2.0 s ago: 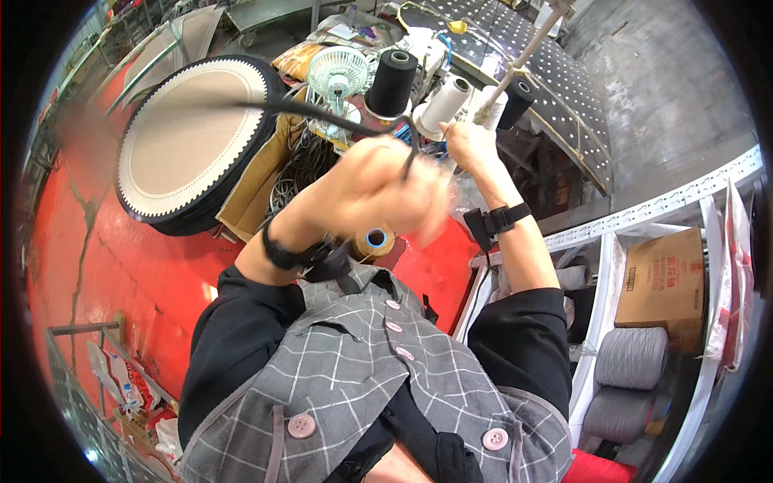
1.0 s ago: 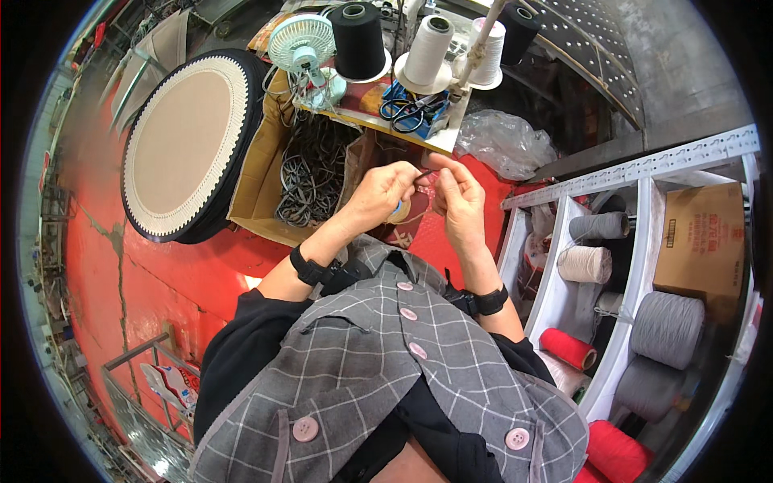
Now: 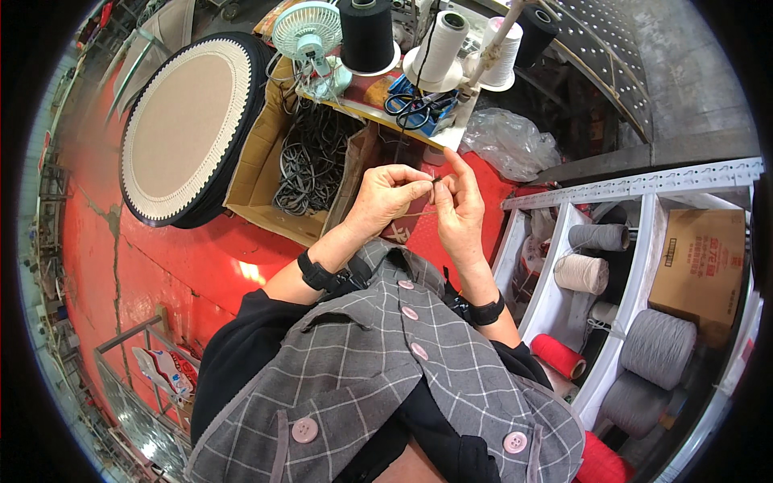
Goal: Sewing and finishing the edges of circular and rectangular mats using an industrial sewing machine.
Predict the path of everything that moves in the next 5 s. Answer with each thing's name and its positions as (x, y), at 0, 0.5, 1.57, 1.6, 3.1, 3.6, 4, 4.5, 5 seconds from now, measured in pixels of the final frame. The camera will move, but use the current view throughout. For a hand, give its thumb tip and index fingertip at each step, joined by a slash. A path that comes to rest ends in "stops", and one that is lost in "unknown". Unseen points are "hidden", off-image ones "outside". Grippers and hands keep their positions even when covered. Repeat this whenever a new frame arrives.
tan thread strand: (422, 214) (418, 213) (423, 229) (423, 229) (410, 225) (416, 226) (415, 221) (417, 222) (421, 216)
black thread strand: (435, 180) (429, 180) (427, 188) (426, 188) (423, 187) (422, 192) (423, 184) (429, 187) (435, 195)
left hand: (425, 186)/(427, 182) (421, 179)/(423, 181) (417, 185)/(418, 184) (417, 186)/(419, 185) (416, 183)/(419, 185) (415, 188)/(421, 189) (420, 187)/(422, 188) (422, 184)/(422, 190) (429, 192)/(428, 200)
right hand: (437, 186)/(450, 153) (434, 189)/(442, 162) (435, 192)/(436, 191) (435, 191)/(436, 191) (435, 184)/(436, 202) (430, 185)/(436, 205) (432, 182)/(436, 202) (455, 175)/(448, 185) (470, 168)/(462, 178)

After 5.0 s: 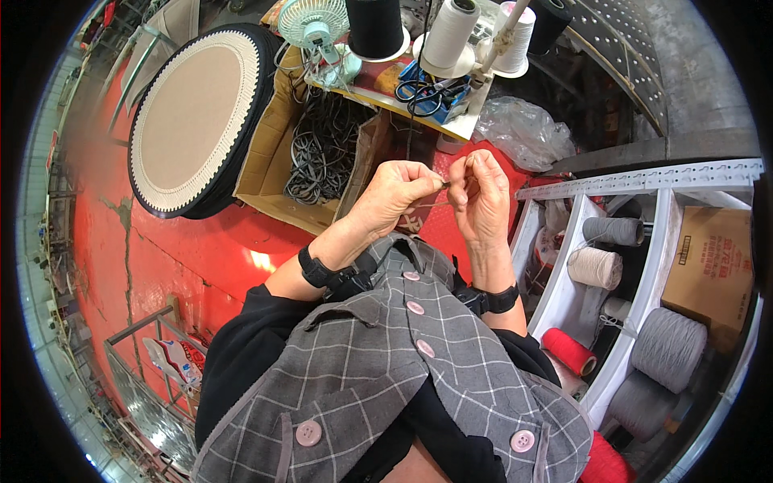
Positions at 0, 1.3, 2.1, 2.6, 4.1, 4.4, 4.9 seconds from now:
tan thread strand: (431, 205) (427, 213) (431, 215) (439, 209) (418, 216) stops
black thread strand: (446, 184) (432, 169) (433, 188) (438, 198) (433, 174) stops
left hand: (439, 180)/(439, 189) (422, 166)/(431, 169) (427, 194)/(428, 192) (430, 203)/(427, 204) (424, 174)/(426, 176) stops
right hand: (482, 156)/(473, 166) (446, 186)/(444, 178) (440, 184)/(443, 189) (450, 178)/(453, 183) (442, 177)/(446, 167) (443, 174)/(444, 167) (436, 174)/(443, 165)

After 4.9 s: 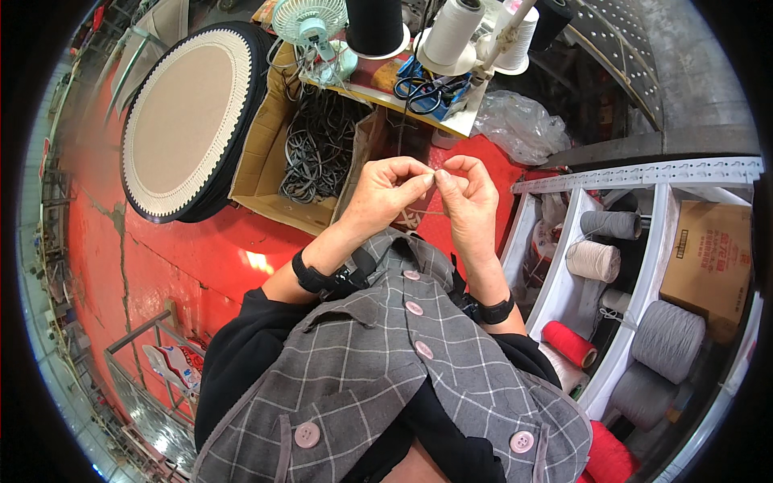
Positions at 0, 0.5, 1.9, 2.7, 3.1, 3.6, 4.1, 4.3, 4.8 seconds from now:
tan thread strand: (425, 213) (424, 205) (442, 208) (430, 205) (429, 205) (427, 205) (430, 205) (431, 203) (431, 198)
left hand: (427, 179)/(432, 179) (427, 179)/(431, 181) (428, 169)/(436, 156) (419, 165)/(427, 168) (424, 169)/(428, 170) (421, 166)/(422, 166) (427, 181)/(429, 173) (428, 184)/(427, 183) (420, 176)/(418, 176)
right hand: (442, 175)/(449, 165) (441, 168)/(448, 161) (462, 168)/(457, 168) (443, 185)/(441, 178) (443, 180)/(440, 175) (446, 186)/(447, 182) (444, 175)/(445, 173) (443, 179)/(446, 177) (445, 172)/(450, 169)

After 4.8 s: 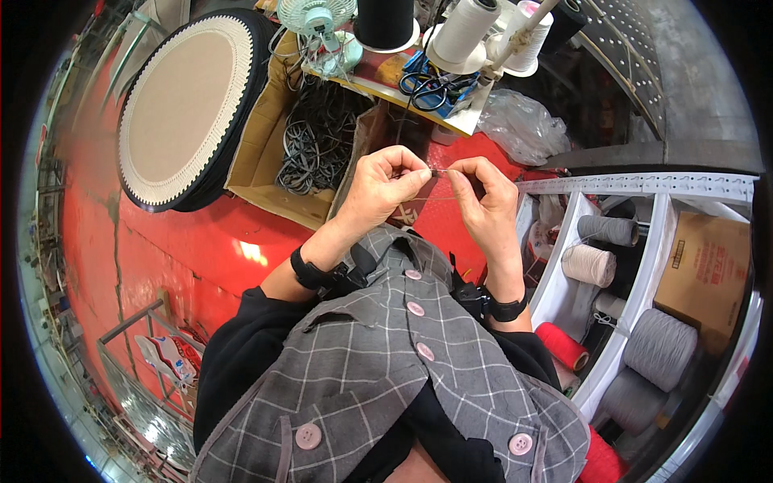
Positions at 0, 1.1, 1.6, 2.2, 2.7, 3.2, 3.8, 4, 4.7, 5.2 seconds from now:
black thread strand: (436, 173) (431, 164) (432, 164) (433, 167) (434, 165) (435, 169) (443, 185) (447, 190) (430, 173) (426, 164)
left hand: (427, 176)/(424, 176) (421, 160)/(421, 163) (427, 166)/(428, 166) (428, 170)/(426, 172) (428, 168)/(427, 170) (427, 167)/(423, 171) (436, 181)/(432, 188) (443, 187)/(441, 193) (428, 169)/(436, 164) (425, 172)/(434, 171)
right hand: (453, 173)/(457, 171) (447, 165)/(442, 192) (440, 165)/(449, 196) (441, 167)/(452, 194) (443, 162)/(452, 190) (464, 158)/(451, 184) (490, 147)/(475, 169) (491, 148)/(480, 175) (474, 164)/(468, 173) (448, 170)/(446, 173)

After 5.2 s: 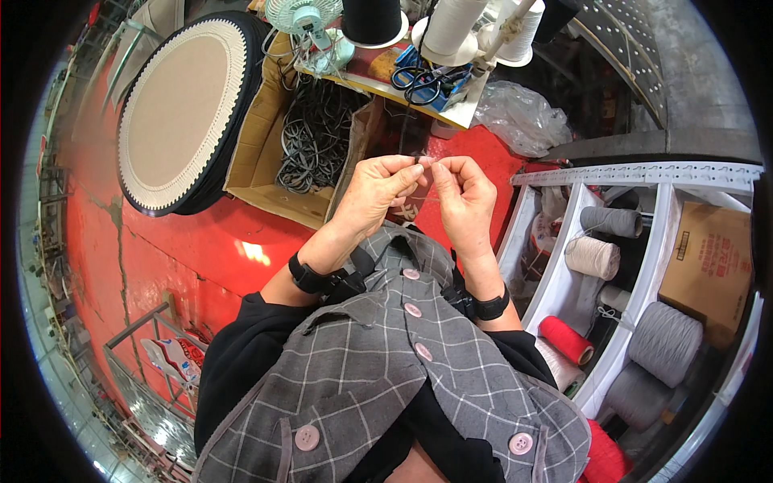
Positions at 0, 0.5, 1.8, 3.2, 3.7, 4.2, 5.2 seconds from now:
tan thread strand: (424, 199) (425, 196) (432, 184) (426, 208) (428, 210) (421, 206) (419, 204)
black thread strand: (418, 159) (422, 156) (427, 164) (420, 181) (421, 181) (416, 187) (418, 195)
left hand: (417, 167)/(427, 167) (412, 156)/(425, 157) (422, 174)/(420, 175) (413, 175)/(424, 179) (418, 183)/(423, 185) (416, 188)/(415, 199) (414, 194)/(412, 203)
right hand: (440, 165)/(438, 168) (438, 174)/(437, 175) (441, 159)/(447, 158) (431, 173)/(443, 196) (429, 178)/(445, 199) (427, 185)/(429, 179) (424, 185)/(424, 183)

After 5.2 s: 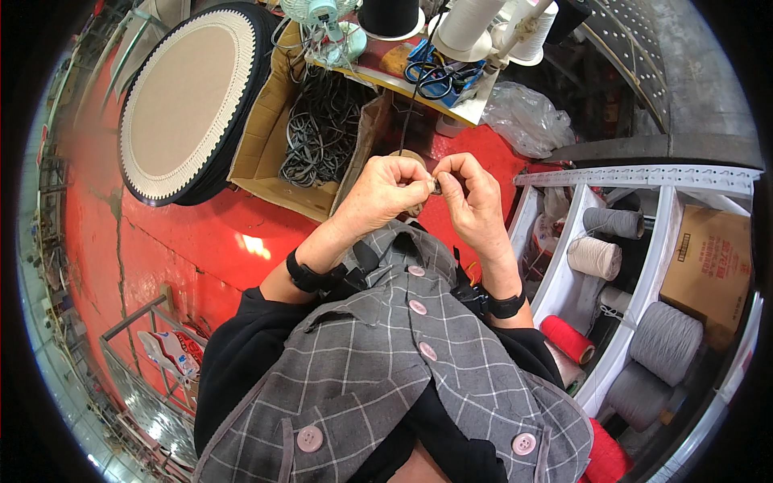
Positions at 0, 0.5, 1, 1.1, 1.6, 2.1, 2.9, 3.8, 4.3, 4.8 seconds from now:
left hand: (430, 183)/(428, 193) (430, 178)/(425, 189) (438, 185)/(435, 196) (444, 189)/(440, 200) (448, 190)/(444, 197) (306, 228)/(298, 192) (134, 318)/(135, 319) (73, 164)/(75, 163) (75, 141)/(75, 143) (112, 15)/(117, 12)
right hand: (442, 174)/(441, 173) (446, 176)/(446, 188) (478, 149)/(464, 169) (482, 148)/(470, 170) (470, 142)/(477, 169) (450, 163)/(458, 166) (178, 162)/(183, 156) (92, 112)/(99, 103) (93, 117)/(99, 114) (117, 127)/(121, 126)

